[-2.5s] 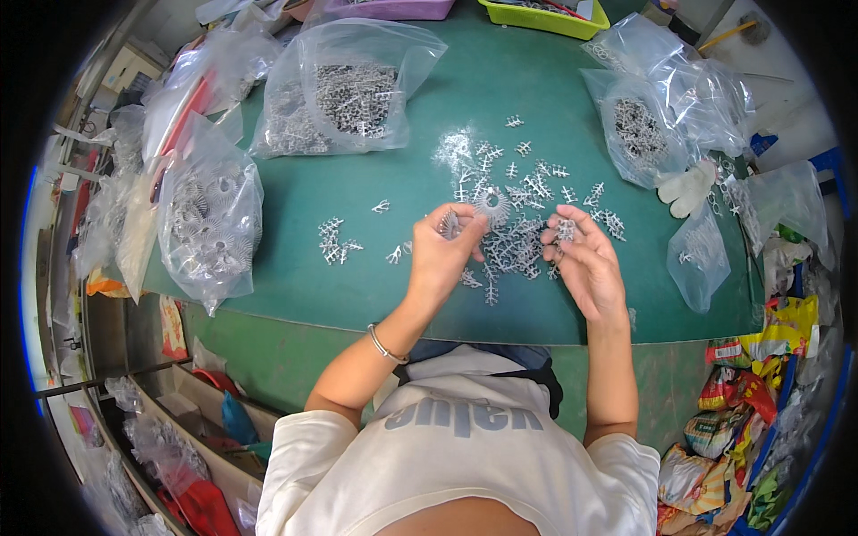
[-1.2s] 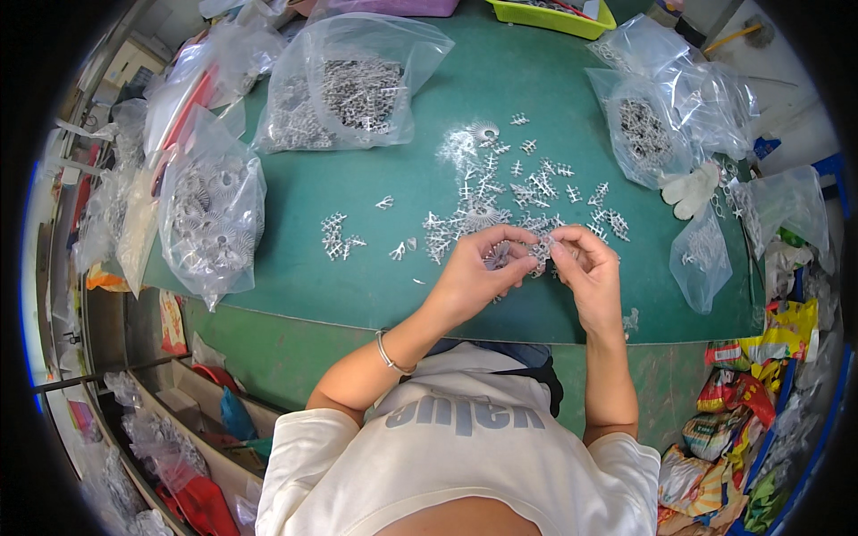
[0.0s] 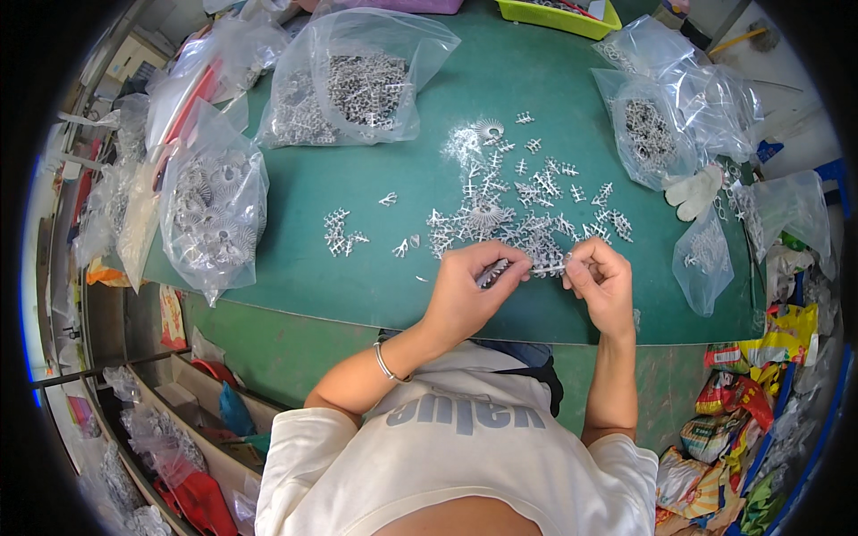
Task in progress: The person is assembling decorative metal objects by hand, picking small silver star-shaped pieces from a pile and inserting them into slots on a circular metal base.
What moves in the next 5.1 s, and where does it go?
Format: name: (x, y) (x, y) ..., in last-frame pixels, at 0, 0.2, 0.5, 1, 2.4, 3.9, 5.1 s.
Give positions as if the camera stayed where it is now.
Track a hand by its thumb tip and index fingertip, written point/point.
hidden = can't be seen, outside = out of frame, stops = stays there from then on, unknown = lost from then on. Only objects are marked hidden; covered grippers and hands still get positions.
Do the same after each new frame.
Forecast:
round silver fan-shaped ornament: (493, 273) (500, 278) (495, 277) (504, 184) (494, 198) (502, 183) hidden
small silver branch-shaped piece: (548, 268) (551, 270) (548, 266) (560, 186) hidden (611, 67) hidden
thin red tool: hidden hidden hidden outside (579, 5) (567, 5) (567, 5)
left hand: (525, 263)/(527, 260) (524, 265)/(528, 259) (521, 262)/(526, 257) (535, 179)/(542, 177) (507, 189)/(509, 181) (509, 178)/(510, 172) (426, 191)/(436, 182)
right hand: (567, 260)/(570, 268) (570, 260)/(569, 271) (568, 260)/(567, 270) (583, 190)/(577, 198) (606, 20)/(602, 22) (617, 62)/(600, 46) (509, 220)/(508, 200)

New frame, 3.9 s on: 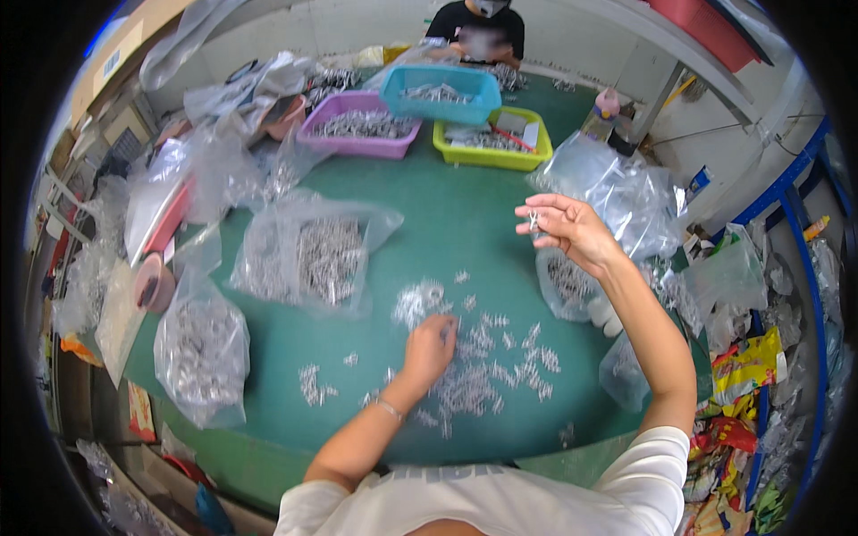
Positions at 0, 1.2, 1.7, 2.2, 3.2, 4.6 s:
round silver fan-shaped ornament: (432, 291) (432, 291) (432, 291) (468, 311) hidden hidden
left hand: (451, 328)/(452, 321) (381, 365)/(388, 354) (215, 329)/(209, 313) (437, 376)/(436, 362) (187, 334)/(180, 314) (436, 392)/(439, 376)
right hand: (539, 220)/(525, 203) (449, 376)/(447, 362) (448, 298)/(453, 283) (478, 293)/(473, 300) (473, 343)/(473, 329) (466, 367)/(466, 372)

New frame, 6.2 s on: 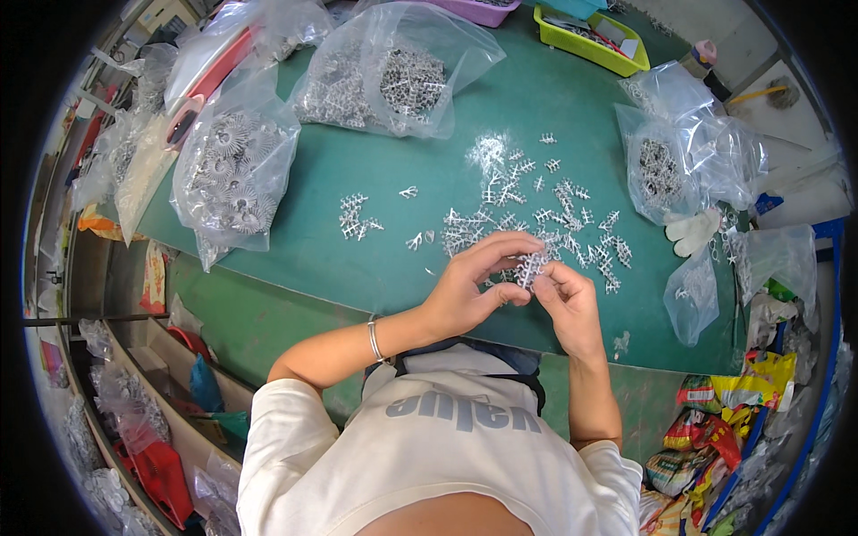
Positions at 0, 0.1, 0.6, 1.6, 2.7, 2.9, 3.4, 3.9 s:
left hand: (524, 284)/(535, 250) (504, 260)/(514, 242) (458, 267)/(456, 245) (465, 285)/(478, 257) (379, 223)/(366, 193) (385, 235)/(386, 211) (410, 214)/(412, 191) (392, 220)/(397, 196)
right hand: (534, 276)/(525, 283) (537, 277)/(528, 276) (494, 295)/(500, 269) (503, 276)/(498, 284) (559, 237)/(562, 225) (524, 225)/(528, 207) (509, 244)/(510, 221) (540, 233)/(545, 215)

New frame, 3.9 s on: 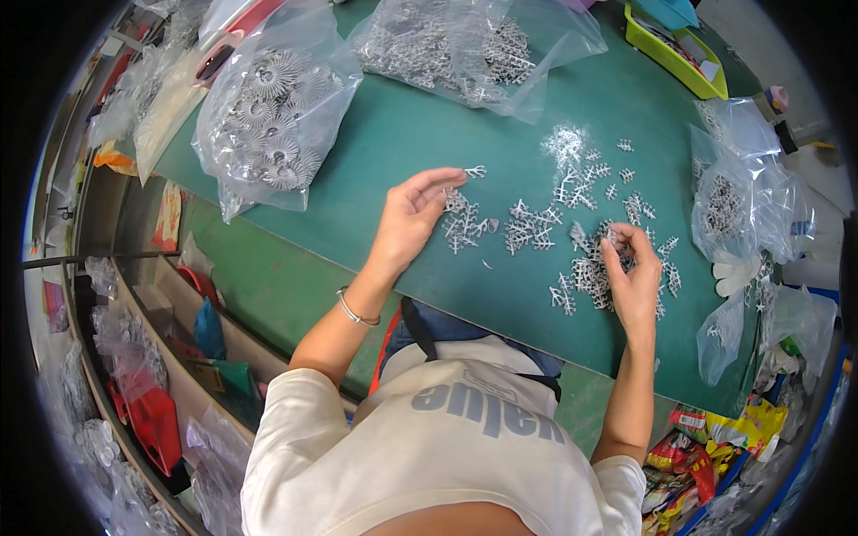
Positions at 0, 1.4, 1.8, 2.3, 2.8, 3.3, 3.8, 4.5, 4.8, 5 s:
handful of silver branch-shaped pieces: hidden hidden hidden hidden (561, 247) (564, 315) (532, 270) (532, 234) (538, 273) (555, 287)
left hand: (450, 198)/(459, 172) (551, 268)/(567, 244) (581, 294)/(594, 267) (571, 233)/(563, 231) (575, 254)/(577, 239) (585, 299)/(592, 308) (552, 281)/(559, 254) (532, 213)/(552, 208) (562, 254)/(571, 254) (577, 289)/(583, 288)
right hand: (603, 244)/(612, 226) (647, 300)/(657, 290) (644, 307)/(653, 299) (664, 291)/(675, 289) (639, 219)/(644, 217) (618, 285)/(622, 272) (631, 278)/(644, 264) (671, 303)/(679, 294) (646, 333)/(666, 315) (623, 327)/(641, 318)

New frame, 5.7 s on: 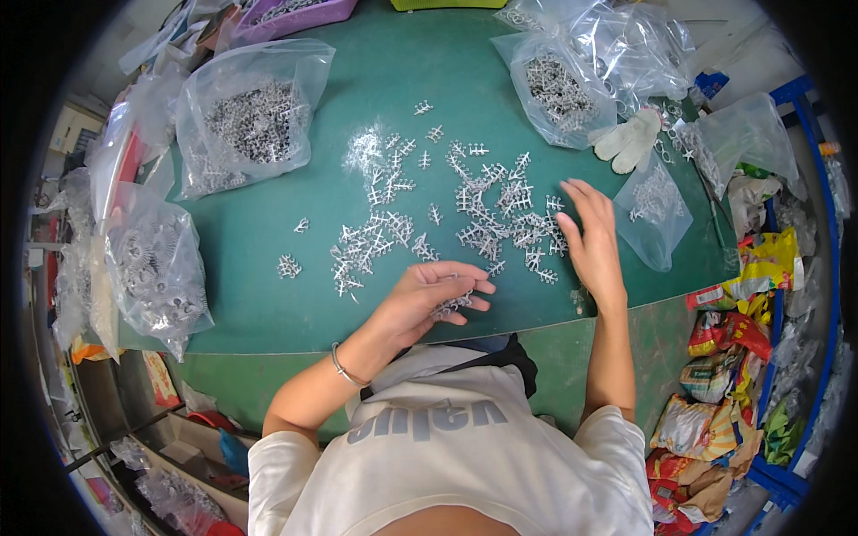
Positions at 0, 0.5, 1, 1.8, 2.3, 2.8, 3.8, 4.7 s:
handful of silver branch-shaped pieces: (454, 303) hidden hidden (432, 286) (421, 300) (414, 323) (353, 234) (313, 159)
left hand: (472, 277)/(484, 275) (476, 184)/(472, 175) (397, 197)/(395, 207) (434, 247)/(461, 260) (434, 275)/(445, 266) (429, 297)/(445, 303) (380, 219)/(388, 225) (282, 137)/(320, 119)
right hand: (557, 223)/(564, 196) (530, 205)/(528, 182) (538, 189)/(542, 184) (457, 253)/(459, 242) (426, 194)/(413, 157) (385, 230)/(354, 200) (438, 244)/(424, 224) (495, 264)/(481, 246)

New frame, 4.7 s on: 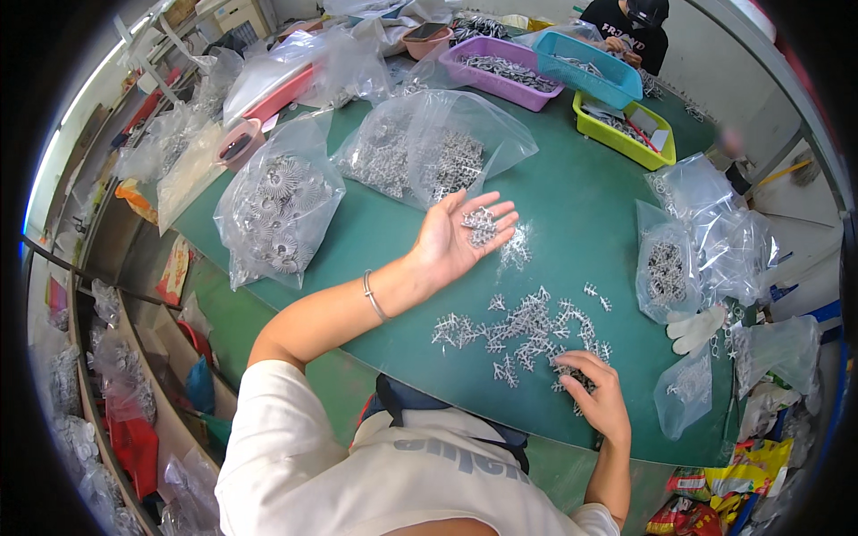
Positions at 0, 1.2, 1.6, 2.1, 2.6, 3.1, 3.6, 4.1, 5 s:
handful of silver branch-shaped pieces: (479, 225) (449, 144) hidden hidden hidden hidden hidden hidden hidden
small bunch of round silver ornaments: hidden hidden hidden hidden hidden (301, 273) (301, 273) (307, 267) (338, 276)
left hand: (468, 192)/(500, 198) (480, 152)/(449, 126) (511, 343)/(529, 326) (464, 288)/(481, 272) (454, 301)/(468, 294) (457, 297)/(467, 289) (346, 294)/(318, 272) (320, 264)/(282, 265) (299, 276)/(281, 264)
right hand: (564, 381)/(561, 364) (599, 401)/(613, 382) (595, 374)/(608, 357) (609, 344)/(618, 331) (567, 343)/(573, 330) (514, 329)/(519, 308) (511, 317)/(524, 296) (373, 308)/(381, 274) (336, 291)/(349, 266)

